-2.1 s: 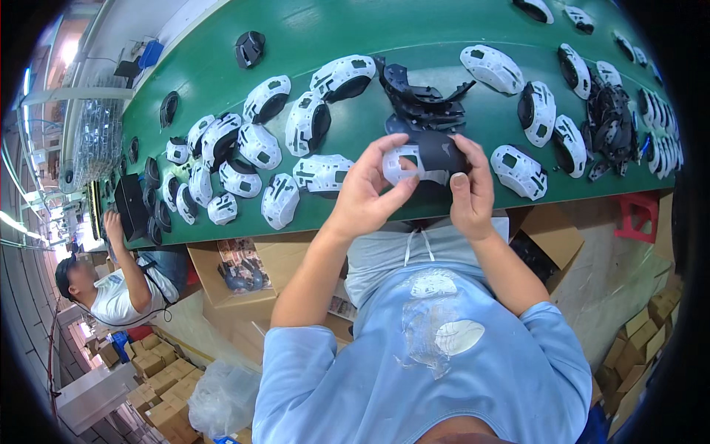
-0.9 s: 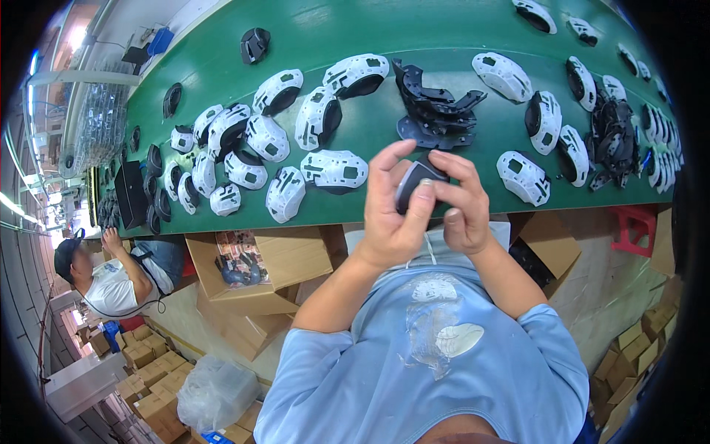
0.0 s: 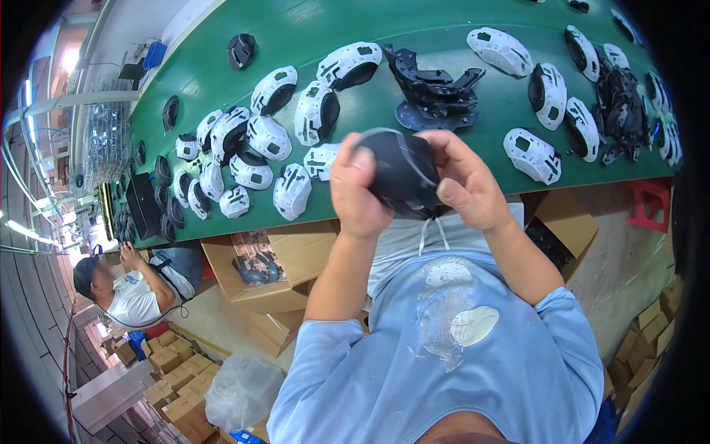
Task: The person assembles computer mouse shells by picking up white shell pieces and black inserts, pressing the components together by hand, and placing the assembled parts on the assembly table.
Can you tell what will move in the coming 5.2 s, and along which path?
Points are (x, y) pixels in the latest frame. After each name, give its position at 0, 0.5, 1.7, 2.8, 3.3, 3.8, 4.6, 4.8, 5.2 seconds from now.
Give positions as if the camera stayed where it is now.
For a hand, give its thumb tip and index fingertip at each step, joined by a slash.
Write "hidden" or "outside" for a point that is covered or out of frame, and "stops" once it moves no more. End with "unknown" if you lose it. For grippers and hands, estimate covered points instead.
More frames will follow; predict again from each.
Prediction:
white mouse shell with black cover: (399, 172) (388, 159) outside (338, 6) stops
white mouse shell: outside outside outside (476, 233) (483, 184) (456, 160) (422, 167) (426, 169) (427, 183)
curved black side insert: hidden hidden hidden (634, 162) (631, 160) (628, 159) (453, 169) (445, 169) (443, 166)
left hand: (360, 152)/(378, 139) (330, 149)/(369, 128) outside (383, 136)/(430, 147) (437, 170)/(466, 162) (411, 133)/(468, 137) (445, 208)/(402, 130) (458, 212)/(407, 136) (440, 197)/(412, 152)
right hand: (435, 175)/(419, 146) (421, 190)/(411, 161) (505, 148)/(499, 116) (456, 246)/(438, 220) (592, 159)/(608, 149) (627, 174)/(631, 163) (485, 167)/(475, 154) (462, 181)/(465, 160) (452, 182)/(451, 160)

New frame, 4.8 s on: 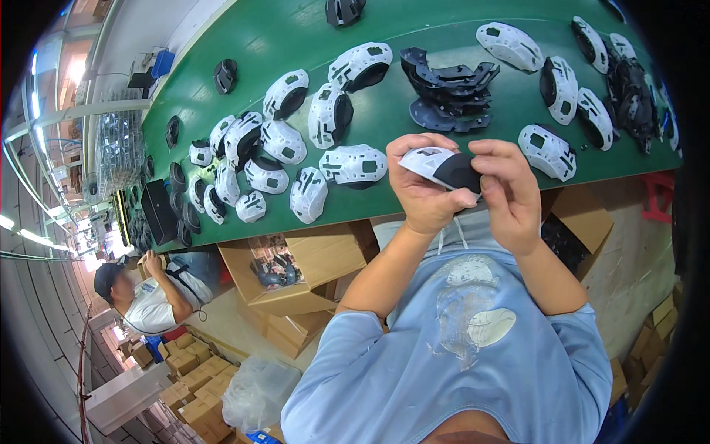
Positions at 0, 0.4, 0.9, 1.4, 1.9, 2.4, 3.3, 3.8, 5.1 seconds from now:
white mouse shell: (439, 171) (440, 186) (435, 181) (443, 185) (421, 178) (397, 157) (366, 168) (401, 160) (404, 168)
curved black side insert: (458, 172) (456, 168) (460, 169) (470, 157) (442, 150) (404, 152) hidden hidden hidden
black mouse top cover: (446, 117) (446, 117) (446, 117) (446, 117) (446, 117) (446, 117) (454, 100) (408, 158) (404, 165)
left hand: (473, 213)/(419, 138) (454, 198)/(424, 154) (435, 187)/(405, 163) (430, 158)/(450, 149) (384, 151)/(407, 142) (356, 169)/(356, 148) (313, 166)/(360, 119) (366, 182)/(393, 111) (373, 173)/(399, 112)
right hand: (476, 181)/(478, 160) (466, 182)/(463, 160) (468, 189)/(467, 168) (457, 165)/(460, 153) (441, 164)/(438, 148) (423, 157)/(415, 135) (465, 130)/(463, 106) (411, 183)/(415, 145) (443, 183)/(424, 165)

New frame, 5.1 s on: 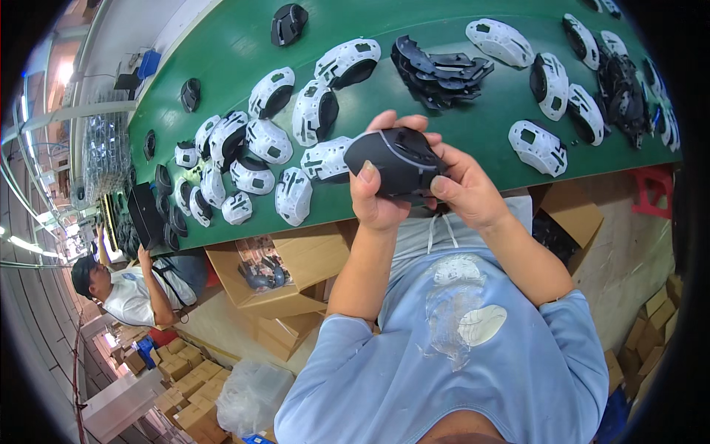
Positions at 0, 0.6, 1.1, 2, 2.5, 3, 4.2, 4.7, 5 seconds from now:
white mouse shell: (394, 164) (408, 166) (406, 193) (296, 20) stops
white mouse shell: hidden hidden hidden outside outside (493, 43) (465, 165) (471, 200) (469, 194)
curved black side insert: hidden hidden hidden hidden hidden hidden (511, 154) (462, 159) (471, 111)
black mouse top cover: (394, 161) (409, 163) (408, 188) (296, 20) stops
left hand: (362, 169)/(389, 107) (406, 172)/(412, 121) (405, 196)/(403, 187) outside unknown
right hand: (434, 179)/(415, 161) (417, 195)/(418, 148) (421, 202)/(410, 172) (581, 77)/(578, 56) outside (472, 96)/outside (537, 168)/(533, 136) (488, 172)/(478, 145) (501, 133)/(492, 107)

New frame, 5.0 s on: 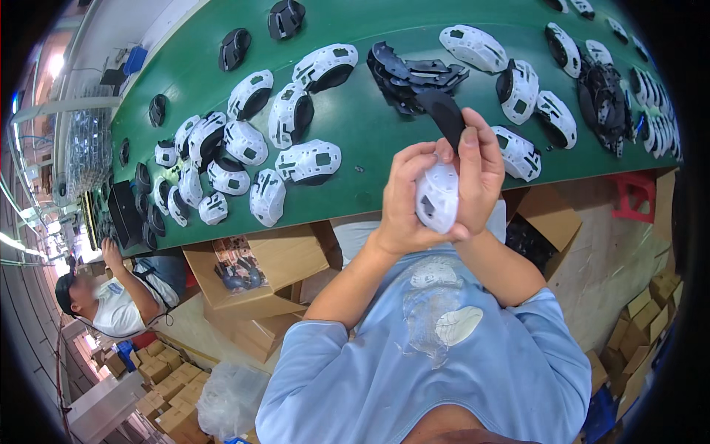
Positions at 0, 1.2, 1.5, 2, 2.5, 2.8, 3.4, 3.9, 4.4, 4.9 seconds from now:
white mouse shell: (437, 196) (416, 194) (418, 196) (413, 201) (406, 198) (401, 186) (401, 196) (390, 180) (344, 173) (345, 171)
curved black side insert: (444, 117) (438, 175) (433, 171) (436, 179) (425, 174) (415, 158) (412, 170) (408, 154) (333, 189) (339, 193)
left hand: (466, 217)/(431, 148) (420, 186)/(420, 167) (417, 188)/(416, 167) (417, 189)/(418, 169) (400, 182)/(405, 158) (378, 174)/(391, 145) (387, 188)/(400, 163) (368, 175)/(374, 143) (326, 166)/(338, 130) (298, 171)/(345, 117)
right hand: (474, 138)/(466, 112) (450, 182)/(434, 163) (447, 180)/(434, 158) (446, 194)/(438, 169) (423, 176)/(423, 163) (430, 175)/(422, 148) (412, 177)/(418, 169) (417, 165)/(417, 154) (383, 205)/(374, 185) (401, 67)/(408, 53)

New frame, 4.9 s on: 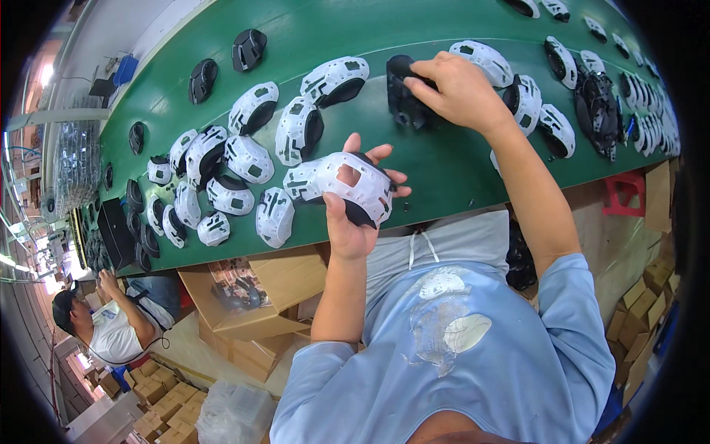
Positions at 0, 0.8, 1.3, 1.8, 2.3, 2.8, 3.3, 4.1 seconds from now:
white mouse shell: (355, 189) (403, 183) (383, 184) (387, 178) (387, 196) (371, 177) (325, 23) (325, 23)
white mouse shell: hidden hidden hidden hidden outside outside outside (446, 152)
black mouse top cover: (406, 83) (407, 181) (383, 180) (387, 175) (388, 191) (372, 175) (325, 23) (325, 23)
left hand: (317, 192)/(358, 134) (376, 219)/(383, 131) (361, 188)/(376, 126) (367, 178)/(386, 128) (391, 202)/(380, 184) (382, 134)/(386, 144) outside/(297, 3) (427, 144)/(432, 126)
right hand: (413, 83)/(418, 69) (419, 208)/(412, 163) (436, 208)/(430, 160) (416, 215)/(418, 162) (412, 217)/(409, 173) (428, 179)/(415, 145) (489, 3)/outside (529, 134)/(529, 103)

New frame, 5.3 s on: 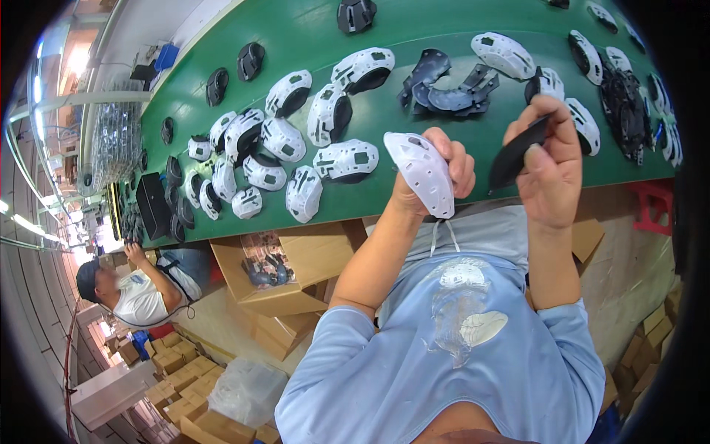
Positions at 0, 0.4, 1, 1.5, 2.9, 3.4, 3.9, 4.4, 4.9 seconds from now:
white mouse shell: (423, 173) (422, 171) (415, 174) (421, 167) (397, 179) (359, 161) (418, 160) (418, 158) (389, 155)
curved black side insert: (517, 153) (458, 168) (466, 163) (456, 156) (405, 153) (372, 170) (423, 166) (422, 170) (396, 179)
black mouse top cover: hidden hidden hidden hidden hidden hidden (459, 94) (463, 91) (468, 111)
left hand: (416, 160)/(443, 145) (423, 162)/(434, 140) (421, 170)/(408, 144) (421, 157)/(407, 137) (396, 188)/(365, 140) (335, 164)/(367, 134) (410, 152)/(430, 119) (407, 150)/(424, 117) (353, 158)/(392, 102)
right hand: (533, 149)/(535, 89) (475, 172)/(483, 135) (460, 177)/(455, 149) (452, 172)/(447, 141) (417, 161)/(413, 148) (409, 193)/(396, 180) (475, 95)/(471, 83) (470, 99)/(471, 84) (481, 95)/(464, 87)

